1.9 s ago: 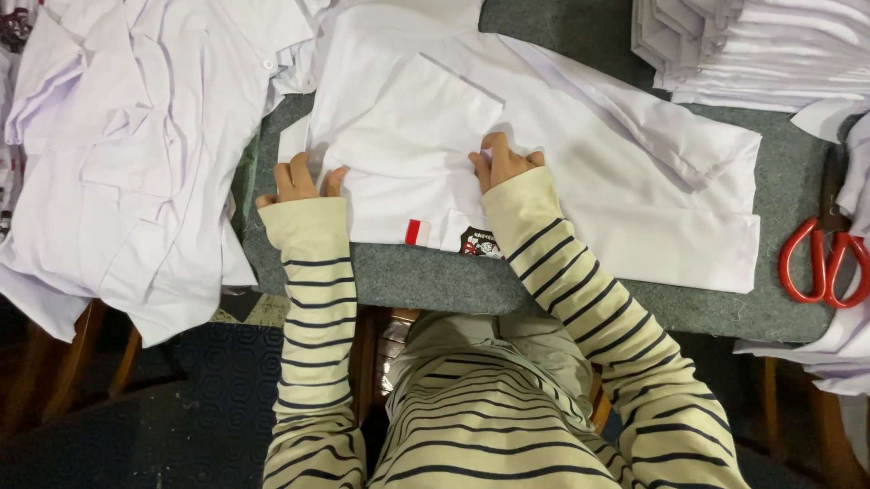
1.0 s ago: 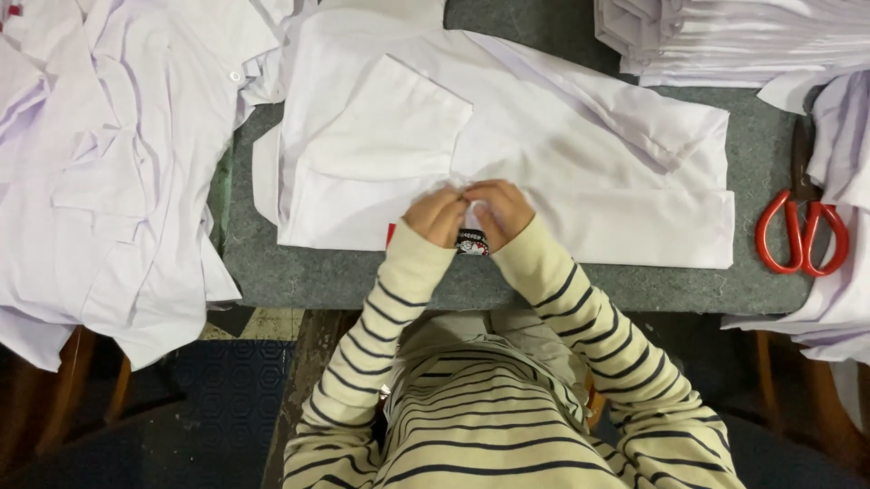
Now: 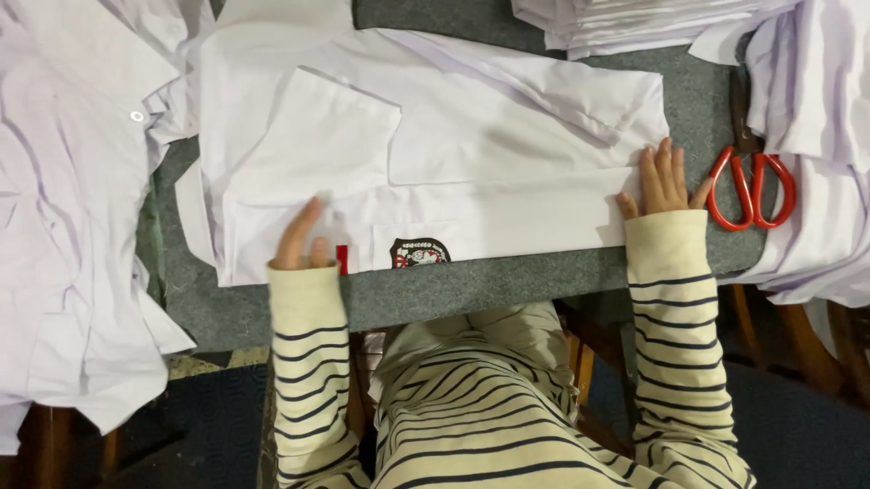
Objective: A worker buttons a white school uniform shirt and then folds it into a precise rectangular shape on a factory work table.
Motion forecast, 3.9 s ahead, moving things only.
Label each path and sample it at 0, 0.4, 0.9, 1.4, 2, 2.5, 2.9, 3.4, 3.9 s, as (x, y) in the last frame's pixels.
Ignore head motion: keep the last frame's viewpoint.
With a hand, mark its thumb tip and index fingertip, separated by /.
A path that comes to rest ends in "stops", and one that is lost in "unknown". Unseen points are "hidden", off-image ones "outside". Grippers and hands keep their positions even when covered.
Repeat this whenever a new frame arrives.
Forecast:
white school uniform shirt with badge: (430, 149) (438, 154) (433, 158) (426, 175) (424, 173) (427, 174) (429, 176) (433, 177) (425, 175)
left hand: (330, 243)/(320, 210) (196, 280)/(193, 271) (221, 275)/(215, 282) (217, 302)/(204, 303) (334, 248)/(297, 217) (241, 234)/(221, 231) (245, 250)/(220, 238) (427, 265)/(427, 232) (433, 265)/(425, 220)
right hand: (621, 194)/(648, 150) (703, 208)/(728, 196) (672, 219)/(684, 234) (665, 236)/(690, 240) (627, 198)/(637, 191) (648, 180)/(652, 184) (645, 183)/(655, 184) (470, 268)/(474, 219) (597, 223)/(621, 177)

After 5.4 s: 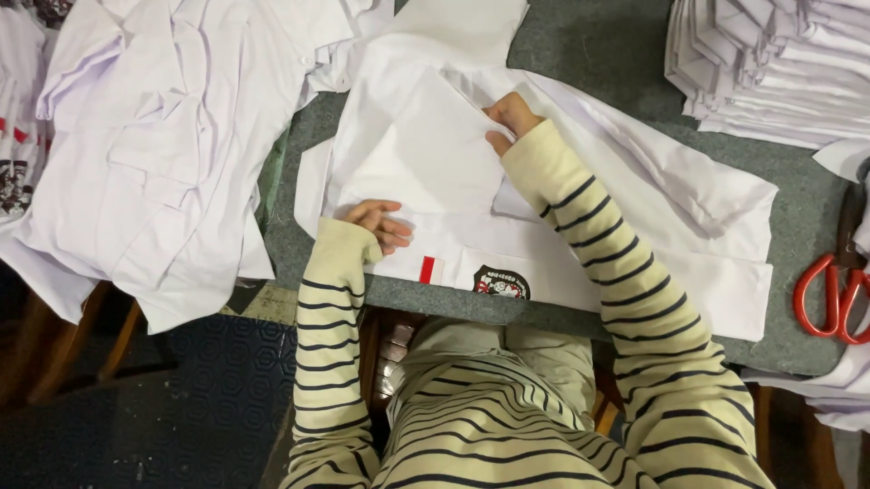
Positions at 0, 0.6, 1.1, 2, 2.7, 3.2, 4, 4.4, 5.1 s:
left hand: (379, 211)/(397, 209) (379, 197)/(366, 178) (366, 178)/(349, 154) (427, 220)/(416, 181) (339, 174)/(336, 161) (359, 168)/(354, 167) (330, 252)/(310, 249) (375, 241)/(366, 216) (324, 248)/(323, 234)
right hand: (486, 135)/(491, 123) (442, 282)/(423, 256) (452, 272)/(443, 224) (443, 256)/(446, 202) (443, 254)/(446, 202) (443, 255)/(445, 204) (445, 254)/(446, 205) (470, 272)/(475, 213) (836, 339)/(830, 333)

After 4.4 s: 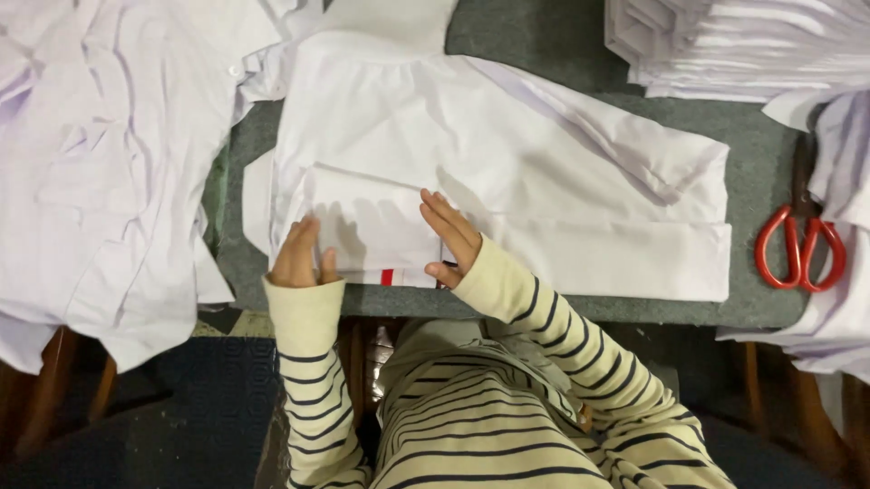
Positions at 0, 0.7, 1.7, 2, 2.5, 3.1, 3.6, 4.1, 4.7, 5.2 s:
white school uniform shirt with badge: (496, 177) (490, 179) (494, 185) (492, 213) (489, 208) (488, 206) (489, 203) (488, 203) (480, 203) (479, 200)
left hand: (324, 248)/(311, 224) (270, 262)/(269, 247) (265, 263)/(261, 284) (264, 290)/(261, 310) (270, 168)/(259, 160) (290, 116)/(280, 110) (289, 98)/(282, 89) (294, 95)/(279, 72) (466, 88)/(468, 61) (470, 87)/(464, 70)
right hand: (424, 268)/(422, 207) (792, 290)/(787, 284) (712, 287)/(726, 300) (708, 315)/(724, 323) (652, 245)/(667, 214) (721, 106)/(733, 104) (711, 108)/(729, 104) (737, 102)/(737, 98) (722, 84)/(730, 87) (730, 80)/(743, 102)

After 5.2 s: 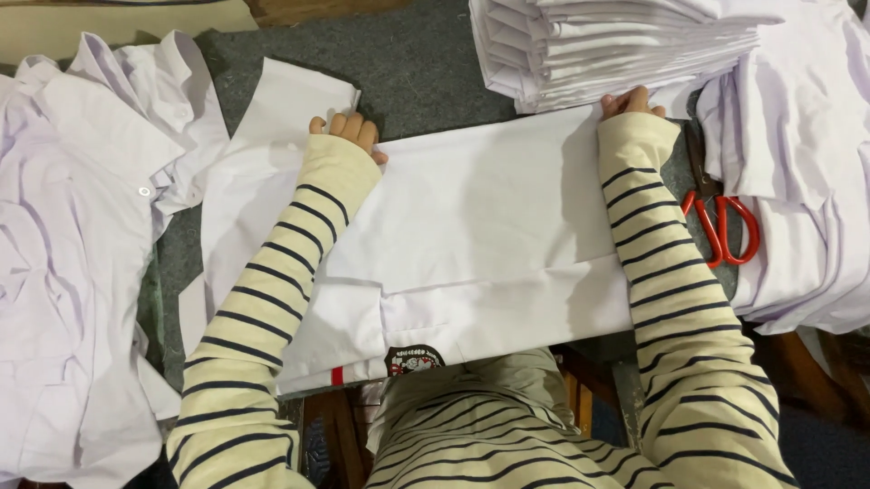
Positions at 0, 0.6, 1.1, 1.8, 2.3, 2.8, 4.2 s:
white school uniform shirt with badge: (424, 244) (426, 250) (430, 241) (432, 241) (434, 242) (433, 242) (433, 277)
left hand: (378, 152)/(370, 137) (248, 179)/(253, 173) (165, 189)/(162, 175) (222, 193)/(210, 196) (221, 193)/(214, 193) (181, 190)/(205, 183) (199, 250)/(207, 249)
right hand: (610, 93)/(629, 108) (642, 128)/(652, 107) (665, 115)/(653, 106) (604, 120)/(594, 114) (599, 118)/(614, 103) (620, 118)/(632, 104) (613, 187)/(610, 176)

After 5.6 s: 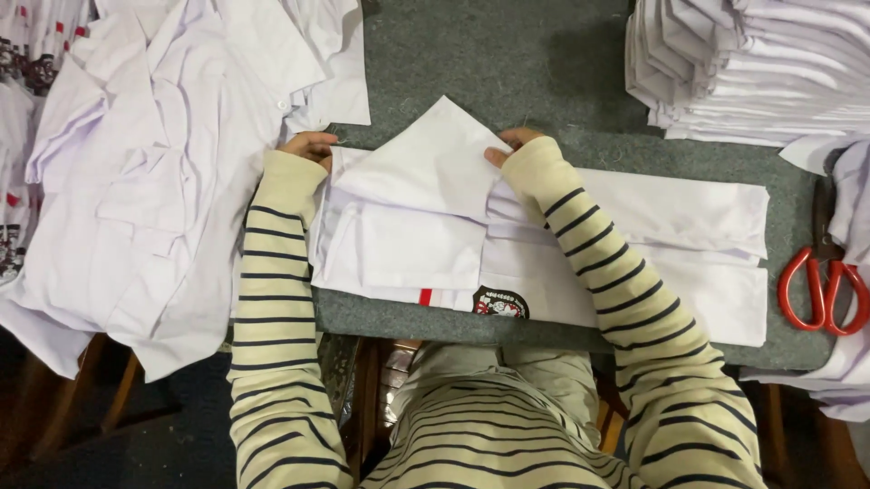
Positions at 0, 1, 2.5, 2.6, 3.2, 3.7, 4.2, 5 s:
white school uniform shirt with badge: (533, 239) (532, 239) (528, 238) (531, 236) (534, 238) (529, 238) (514, 235) (531, 236)
left hand: (335, 162)/(336, 139) (336, 161)/(339, 153) (444, 218)/(440, 169) (446, 221)/(440, 167) (451, 227)/(435, 162) (453, 229)/(435, 163) (451, 228)/(433, 160) (386, 167)/(356, 131)
right hand: (487, 154)/(501, 137) (494, 306)/(489, 283) (594, 218)/(606, 176) (650, 214)/(673, 176) (508, 159)/(480, 168) (554, 147)/(512, 131) (797, 185)/(735, 165) (820, 201)/(783, 178)

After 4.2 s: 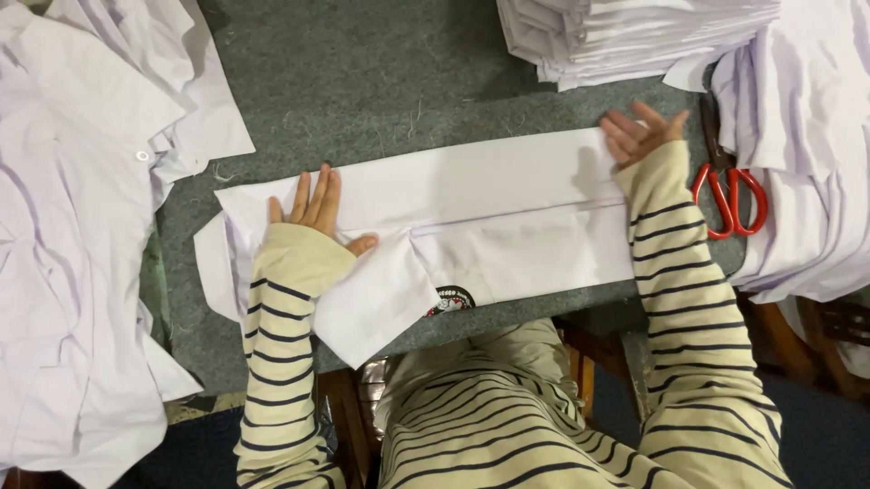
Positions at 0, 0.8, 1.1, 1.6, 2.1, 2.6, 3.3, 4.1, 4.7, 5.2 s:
white school uniform shirt with badge: (442, 227) (457, 225) (461, 221) (471, 220) stops
left hand: (373, 242)/(334, 175) (285, 196)/(240, 166) (157, 220)/(82, 197) (281, 323)/(262, 318) (266, 325)/(258, 331) (263, 325)/(252, 340) (317, 284)/(306, 285) (381, 263)/(374, 267) (211, 364)/(205, 377) (216, 368)/(213, 360)
right hand: (684, 111)/(628, 103) (707, 122)/(671, 106) (648, 140)/(637, 123) (441, 287)/(428, 280) (442, 288)/(428, 282) (444, 287)/(430, 280) (443, 286)/(428, 280) stops

